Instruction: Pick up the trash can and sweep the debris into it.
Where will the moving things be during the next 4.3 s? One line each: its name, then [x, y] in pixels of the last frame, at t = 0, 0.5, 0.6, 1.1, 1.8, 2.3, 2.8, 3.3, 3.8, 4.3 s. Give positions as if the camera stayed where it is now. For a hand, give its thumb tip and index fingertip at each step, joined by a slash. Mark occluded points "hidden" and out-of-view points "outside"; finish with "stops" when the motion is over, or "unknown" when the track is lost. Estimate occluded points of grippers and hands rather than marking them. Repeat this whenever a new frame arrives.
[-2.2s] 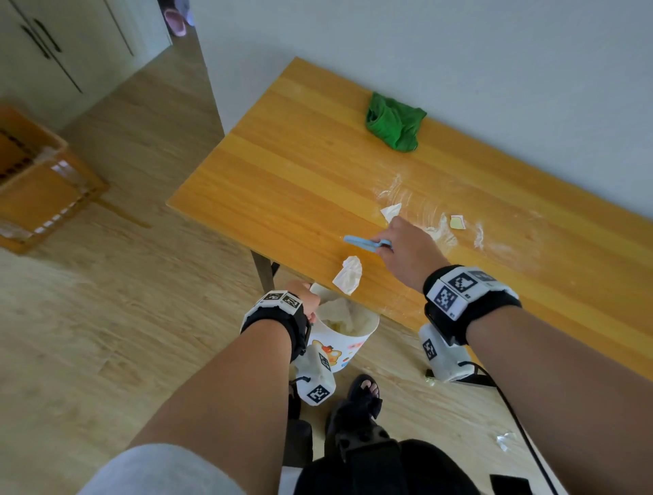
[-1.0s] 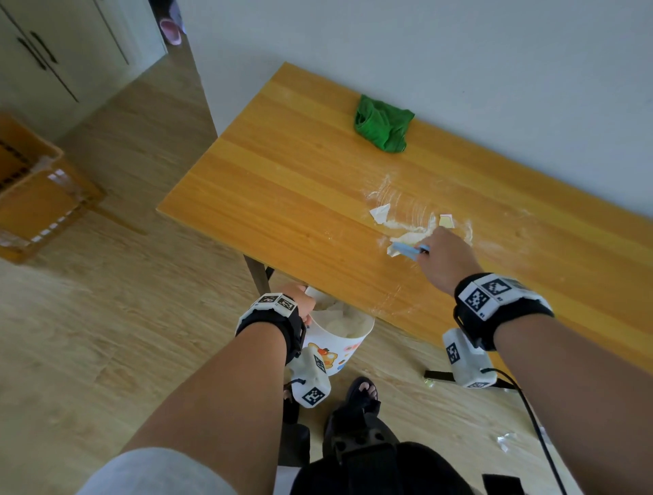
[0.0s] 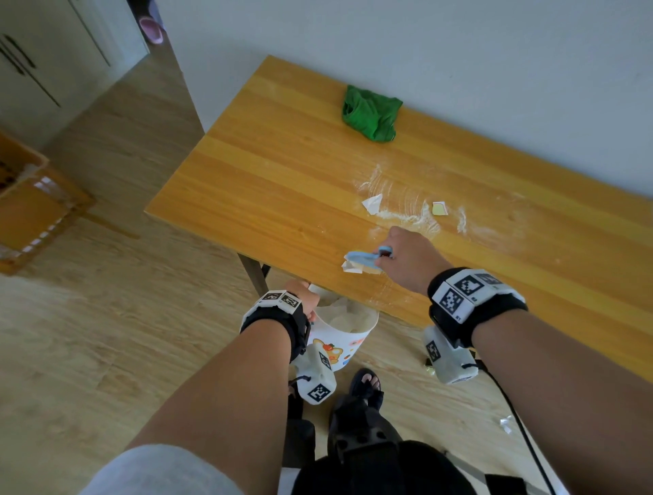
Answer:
blue brush with yellow bristles: [364, 259] [359, 291] [359, 285] [447, 197] [412, 228] [441, 209] [458, 213] [419, 231] [447, 229] [496, 220]
square yellow paper scrap: [440, 208] [440, 208] [440, 208] [440, 208] [413, 215] [410, 204] stops
right hand: [377, 253]/[379, 256] [369, 276]/[368, 280] [371, 272]/[368, 273] [460, 201]/[456, 206] [421, 217]/[436, 222] [451, 208]/[462, 220] [468, 199]/[482, 216] [428, 216]/[441, 227] [460, 213]/[471, 226] [504, 224]/[510, 238]

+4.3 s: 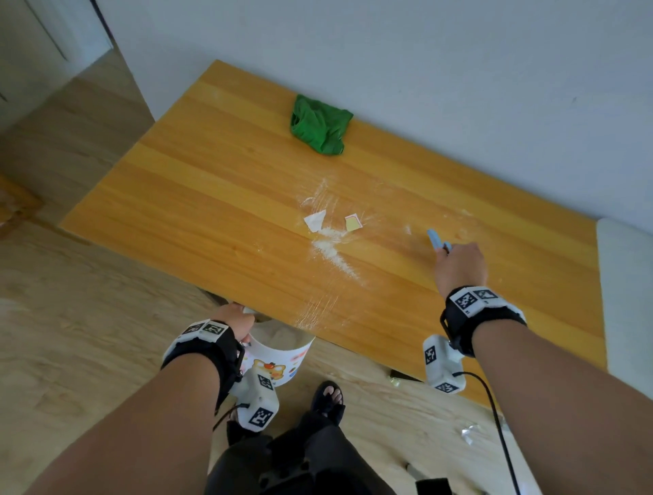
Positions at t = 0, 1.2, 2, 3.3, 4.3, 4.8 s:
blue brush with yellow bristles: [437, 241] [343, 236] [319, 190] [370, 225] [371, 268] [350, 251]
left hand: [245, 322]/[243, 316] [240, 321]/[238, 311] [235, 325]/[238, 309] [239, 320]/[238, 315] [240, 320]/[236, 303] [238, 327]/[241, 309]
right hand: [443, 246]/[451, 259] [358, 230]/[371, 246] [337, 195]/[336, 198] [385, 228]/[392, 248] [385, 250]/[384, 265] [363, 247]/[369, 258]

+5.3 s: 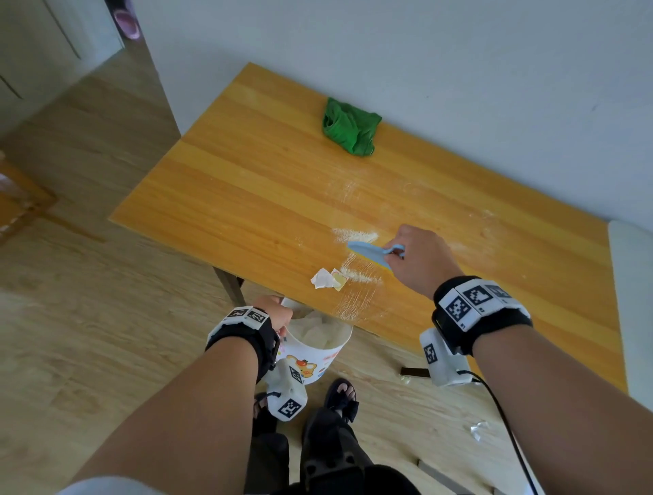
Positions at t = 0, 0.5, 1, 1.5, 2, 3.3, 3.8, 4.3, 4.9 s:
blue brush with yellow bristles: [371, 253] [333, 273] [329, 301] [368, 277] [354, 277] [345, 280] [343, 285] [376, 243] [391, 240]
right hand: [386, 248]/[385, 250] [348, 269]/[357, 276] [344, 289]/[342, 290] [379, 268]/[391, 287] [364, 267]/[375, 272] [356, 272]/[359, 279] [354, 279]/[351, 277] [387, 243]/[388, 247] [405, 239]/[410, 259]

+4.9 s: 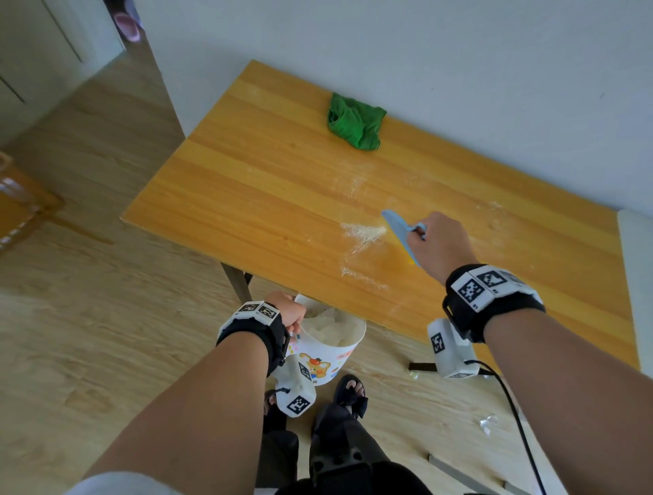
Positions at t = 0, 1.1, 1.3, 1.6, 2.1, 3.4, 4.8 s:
white trash can with cartoon print: [328, 344] [330, 340] [327, 337] [322, 335] [322, 332] [324, 336] [326, 337]
blue brush with yellow bristles: [401, 233] [392, 212] [387, 205] [353, 224] [379, 182] [381, 214] [360, 205]
left hand: [294, 318]/[295, 307] [296, 313]/[290, 294] [291, 312]/[287, 292] [286, 312]/[285, 298] [287, 312]/[280, 307] [290, 315]/[287, 300] [290, 315]/[289, 295]
right hand: [415, 231]/[421, 251] [404, 207]/[415, 218] [401, 208]/[405, 226] [367, 223]/[370, 229] [394, 185]/[401, 203] [397, 216]/[397, 228] [376, 206]/[375, 218]

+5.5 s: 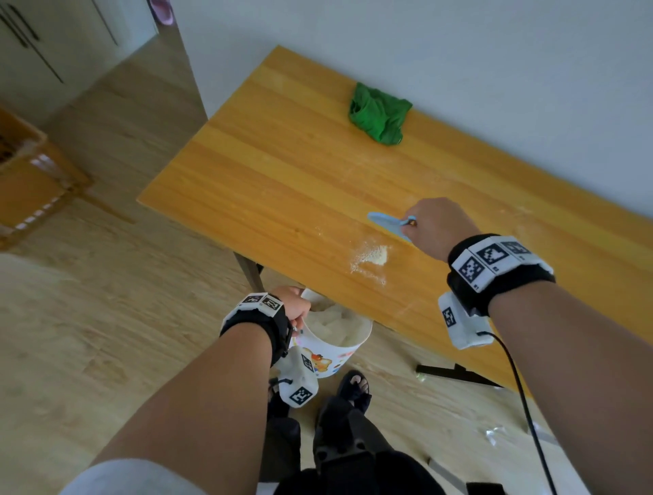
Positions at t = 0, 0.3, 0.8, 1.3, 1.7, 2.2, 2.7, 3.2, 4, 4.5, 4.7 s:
blue brush with yellow bristles: [391, 225] [375, 262] [367, 267] [367, 284] [363, 295] [361, 295] [356, 257] [384, 265] [396, 250] [360, 307] [367, 276]
right hand: [405, 223]/[411, 240] [389, 254]/[405, 272] [384, 262]/[395, 279] [382, 273]/[397, 285] [375, 280]/[388, 285] [373, 283]/[380, 284] [370, 259]/[373, 264] [398, 255]/[400, 274] [413, 251]/[410, 263] [373, 294]/[388, 309] [380, 266]/[379, 280]

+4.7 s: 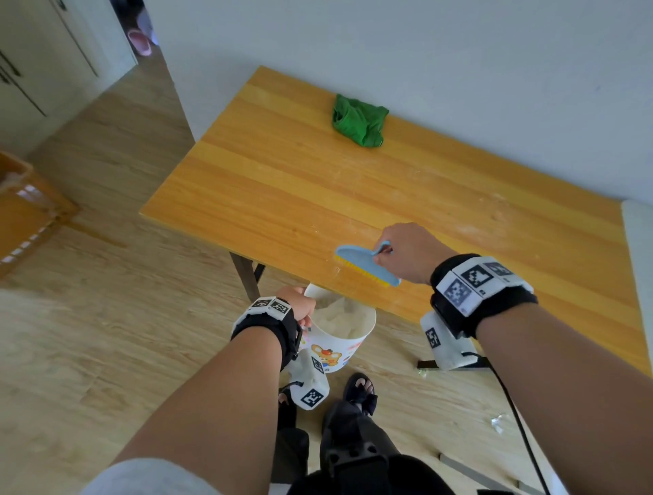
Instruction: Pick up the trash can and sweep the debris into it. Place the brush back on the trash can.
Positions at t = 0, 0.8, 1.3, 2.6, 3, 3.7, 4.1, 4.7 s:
white trash can with cartoon print: [339, 331] [331, 327] [333, 336] [317, 213] [269, 120] [283, 86] stops
blue brush with yellow bristles: [365, 262] [340, 277] [363, 303] [373, 134] [313, 43] [303, 31] [292, 47] [293, 50]
left hand: [302, 314]/[304, 298] [295, 310]/[299, 294] [297, 315]/[300, 300] [274, 184]/[276, 178] [225, 83]/[238, 81] [251, 65]/[260, 66] [259, 51]/[251, 41] [238, 78]/[244, 91]
right hand: [376, 251]/[376, 265] [357, 268]/[365, 283] [373, 284]/[373, 292] [403, 89]/[401, 105] outside/[332, 1] [322, 30]/[317, 33] [311, 57]/[310, 55] [349, 70]/[347, 78]

